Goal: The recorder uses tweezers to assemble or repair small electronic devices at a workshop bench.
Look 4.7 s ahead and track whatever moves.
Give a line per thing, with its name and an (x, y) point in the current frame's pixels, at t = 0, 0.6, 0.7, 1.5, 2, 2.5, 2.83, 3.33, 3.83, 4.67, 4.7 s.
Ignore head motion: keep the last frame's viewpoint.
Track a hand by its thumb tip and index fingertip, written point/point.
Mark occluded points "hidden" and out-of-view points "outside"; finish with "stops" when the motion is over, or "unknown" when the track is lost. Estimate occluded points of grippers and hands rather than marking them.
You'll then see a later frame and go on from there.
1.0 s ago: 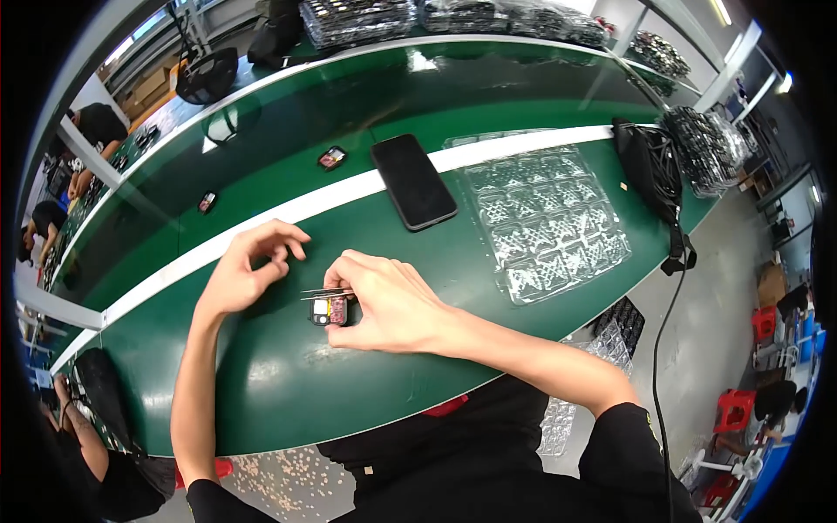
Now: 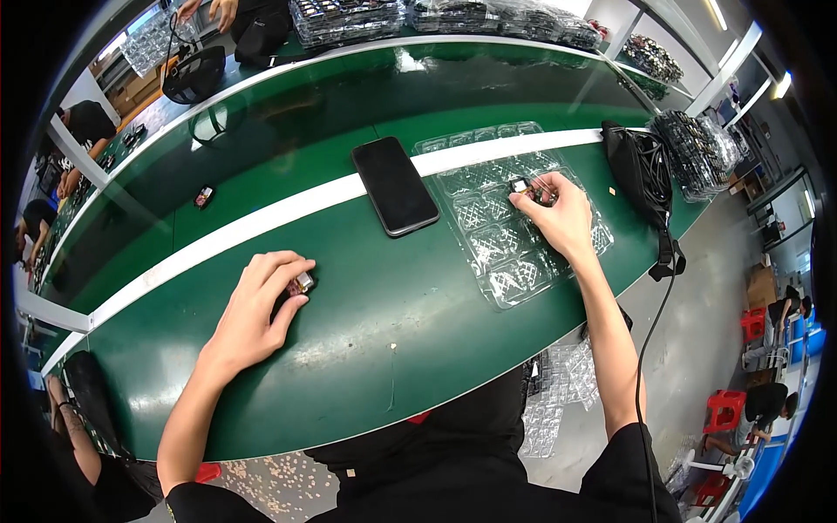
metal tweezers: (539, 192) (545, 183) (541, 183) (333, 266) (353, 301) (352, 306) (353, 304) (342, 306) (349, 310) stops
open black smartwatch body with red circuit board: (301, 282) (294, 305) (295, 306) (310, 302) (314, 317) (314, 318) (312, 317) (310, 316) (305, 323) stops
left hand: (299, 303)/(309, 270) (299, 325)/(304, 288) (300, 326)/(303, 286) (313, 334)/(301, 277) (313, 348)/(305, 301) (311, 348)/(304, 302) (310, 347)/(303, 299) (308, 347)/(299, 300) (305, 357)/(302, 305) (307, 357)/(301, 312) (307, 357)/(301, 312)
right hand: (516, 200)/(537, 195) (518, 192)/(540, 187) (516, 188)/(539, 181) (339, 278)/(326, 263) (352, 303)/(347, 298) (350, 307)/(341, 300) (353, 305)/(338, 294) (348, 309)/(331, 296) (349, 311)/(339, 304) stops

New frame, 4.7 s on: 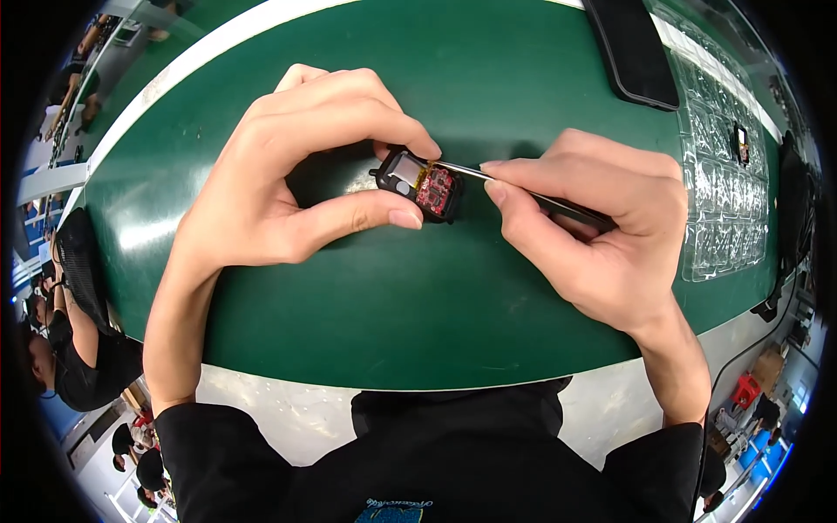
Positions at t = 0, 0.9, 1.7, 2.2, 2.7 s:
metal tweezers: (521, 190) (493, 164) (754, 92) (767, 98) (579, 93)
open black smartwatch body with red circuit board: (420, 184) (427, 173) (741, 79) (755, 91) (755, 91)
open black smartwatch body with red circuit board: outside outside outside outside (512, 192)
left hand: (401, 242)/(413, 153) (398, 228)/(436, 130) outside outside (441, 213)/(456, 121)
right hand: (511, 193)/(495, 175) (459, 211)/(474, 146) (739, 88)/(743, 88) (760, 89)/(758, 95) (576, 106)/(559, 77)

